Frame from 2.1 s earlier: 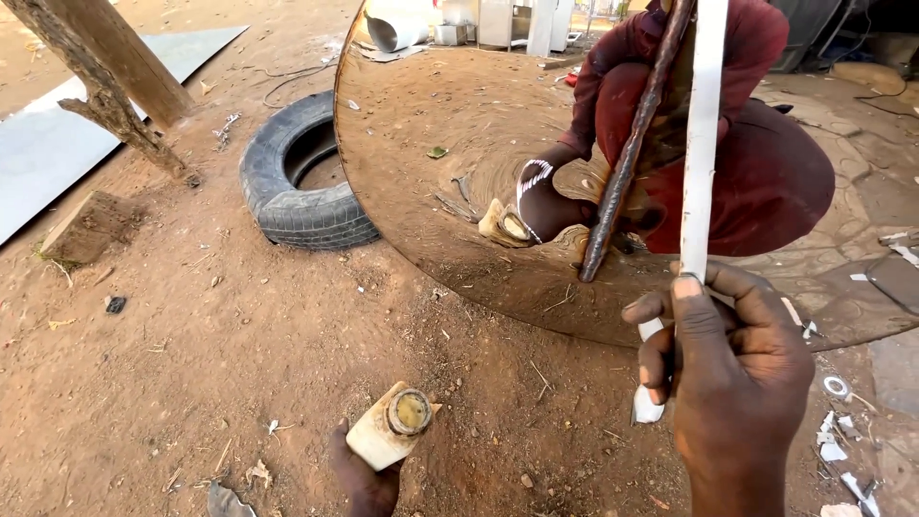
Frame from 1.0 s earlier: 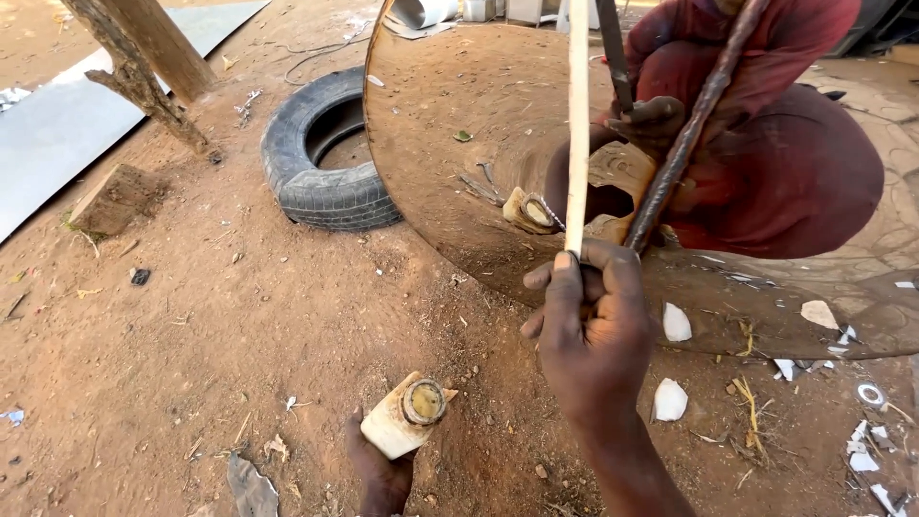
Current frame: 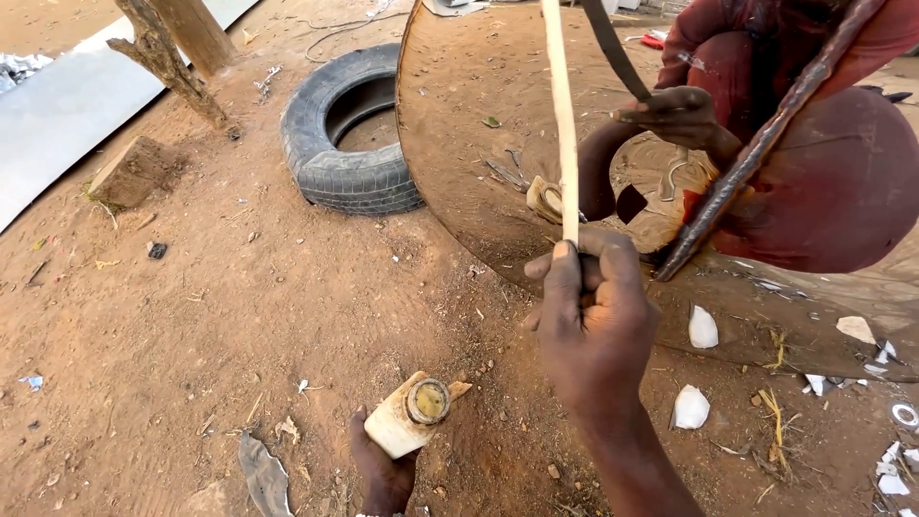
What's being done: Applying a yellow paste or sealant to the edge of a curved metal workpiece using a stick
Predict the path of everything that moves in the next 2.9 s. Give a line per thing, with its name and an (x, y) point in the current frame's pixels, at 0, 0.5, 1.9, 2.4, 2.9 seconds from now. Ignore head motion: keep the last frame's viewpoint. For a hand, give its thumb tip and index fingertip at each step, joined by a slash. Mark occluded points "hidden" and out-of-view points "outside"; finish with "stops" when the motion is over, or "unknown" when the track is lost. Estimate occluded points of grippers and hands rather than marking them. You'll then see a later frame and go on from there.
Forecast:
white plastic bottle of yellow paste: (406, 416) (408, 413) (444, 437) (447, 439) (452, 436)
long flat applicator stick with green tip: (566, 126) (482, 169) (797, 328) (815, 299) (835, 265)
left hand: (362, 408)/(392, 399) (362, 408)/(396, 395) (403, 420)/(435, 410) (405, 420)/(438, 413) (408, 416)/(443, 409)
right hand: (552, 254)/(554, 255) (537, 304)/(528, 296) (903, 370)/(904, 335) unknown

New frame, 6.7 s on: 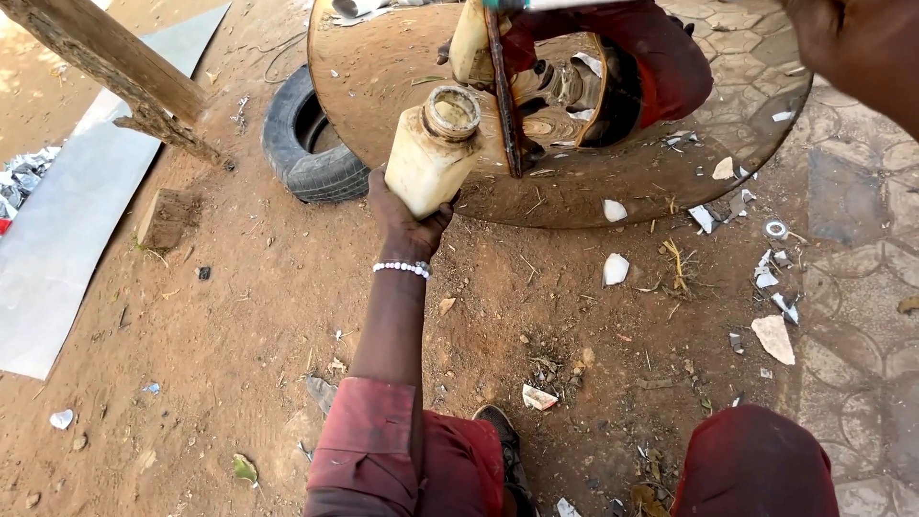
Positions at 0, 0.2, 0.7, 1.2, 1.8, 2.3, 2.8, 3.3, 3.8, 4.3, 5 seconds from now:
white plastic bottle of yellow paste: (431, 154) (434, 153) (437, 150) (443, 147) (440, 146) (444, 145) (431, 169) (472, 176) (467, 177) (442, 170) (441, 162)
long flat applicator stick with green tip: hidden (651, 27) (636, 23) (629, 27) (622, 32) (643, 73) (660, 115) (616, 158) (624, 160) (671, 133) (642, 133)
left hand: (391, 165)/(421, 164) (394, 164)/(424, 164) (396, 162)/(426, 162) (399, 159)/(427, 162) (398, 159)/(427, 157) (402, 158)/(431, 154) (384, 166)/(412, 162) (408, 145)/(428, 156) (404, 150)/(424, 160) (395, 179)/(416, 185) (391, 171)/(414, 178)

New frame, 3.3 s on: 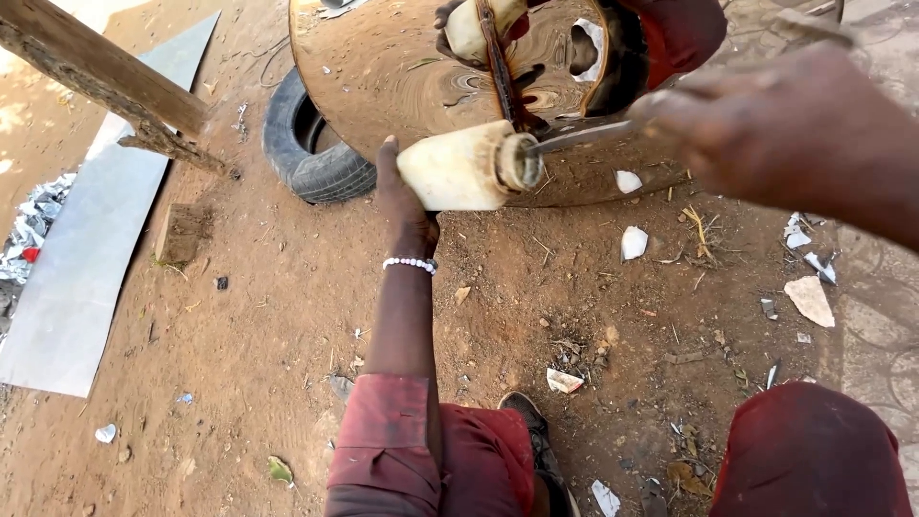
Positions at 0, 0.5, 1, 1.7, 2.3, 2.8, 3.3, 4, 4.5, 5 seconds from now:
white plastic bottle of yellow paste: (464, 167) (459, 167) (434, 162) (431, 155) stops
long flat applicator stick with green tip: (610, 132) (620, 133) (671, 98) (640, 101) (634, 147) (633, 124) (630, 135) (626, 125) (628, 104) (637, 98)
left hand: (394, 141)/(416, 150) (390, 147)/(412, 154) (385, 177)/(409, 181) (380, 169)/(405, 174) (384, 166)/(411, 168) (380, 166)/(409, 166) stops
right hand: (669, 133)/(637, 104) (677, 139)/(671, 124) (771, 92)/(763, 80) (727, 104)/(714, 91) (703, 154)/(694, 140) (708, 132)/(694, 119) (723, 125)/(686, 116) (732, 117)/(689, 96) (719, 112)/(692, 88) (744, 97)/(704, 71)

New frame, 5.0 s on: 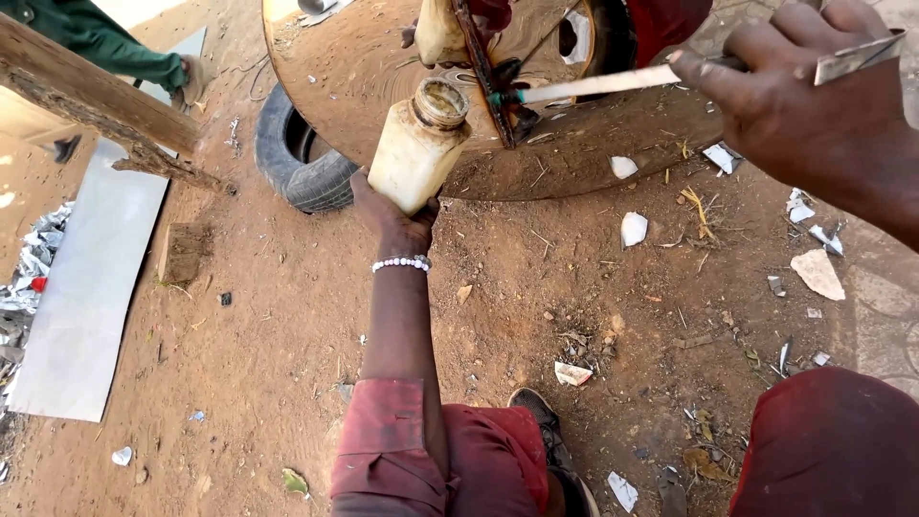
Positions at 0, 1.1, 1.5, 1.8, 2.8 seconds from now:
white plastic bottle of yellow paste: (419, 148) (424, 146) (425, 146) (425, 147) (452, 170)
long flat applicator stick with green tip: (617, 82) (634, 57) (626, 103) (622, 126) (606, 120)
left hand: (369, 167)/(391, 166) (372, 166)/(398, 163) (372, 166)/(396, 166) (373, 165)/(397, 166) (384, 151)/(406, 165)
right hand: (725, 72)/(682, 49) (755, 60)/(708, 19) (745, 97)/(691, 81) (734, 133)/(682, 105) (689, 106)/(640, 95)

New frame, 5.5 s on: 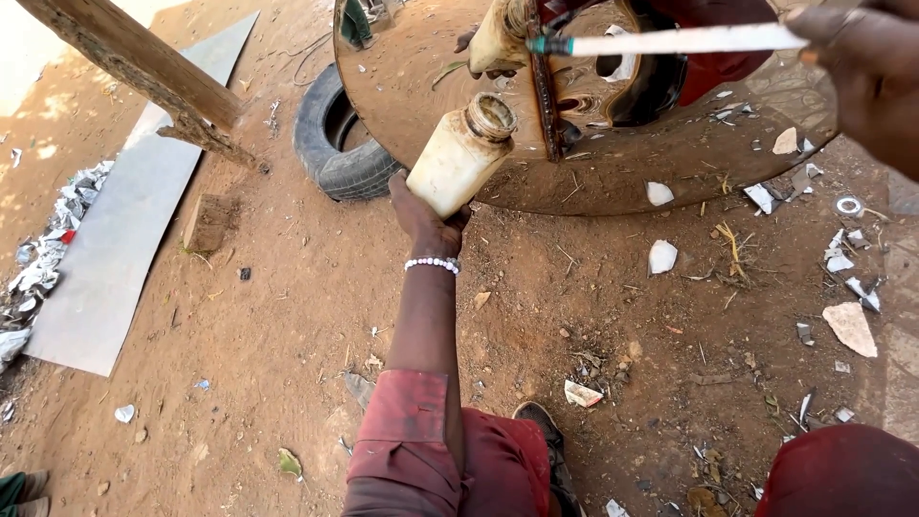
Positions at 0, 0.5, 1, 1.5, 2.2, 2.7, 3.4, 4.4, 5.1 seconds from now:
long flat applicator stick with green tip: hidden (679, 82) (682, 95) (679, 110) (680, 143) (676, 161) (673, 164) (669, 178) (666, 158)

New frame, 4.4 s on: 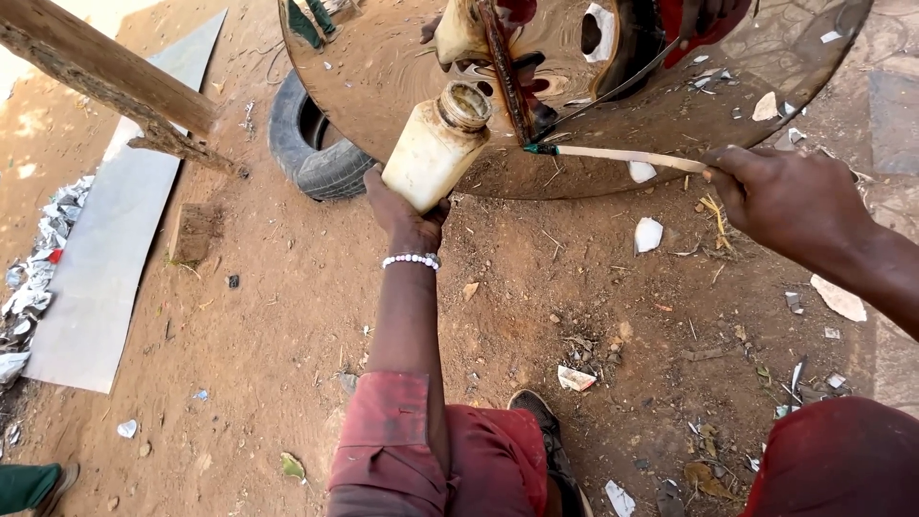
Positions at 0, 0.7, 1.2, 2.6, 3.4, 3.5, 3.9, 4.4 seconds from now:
long flat applicator stick with green tip: (642, 157) (637, 137) (646, 119) hidden (645, 107) (647, 104) (634, 155) (638, 129)
right hand: (713, 174)/(711, 160) (717, 167)/(712, 155) (732, 142)/(730, 126) outside (732, 133)/(727, 114) (735, 130)/(729, 107) (714, 170)/(708, 153) (727, 149)/(716, 136)

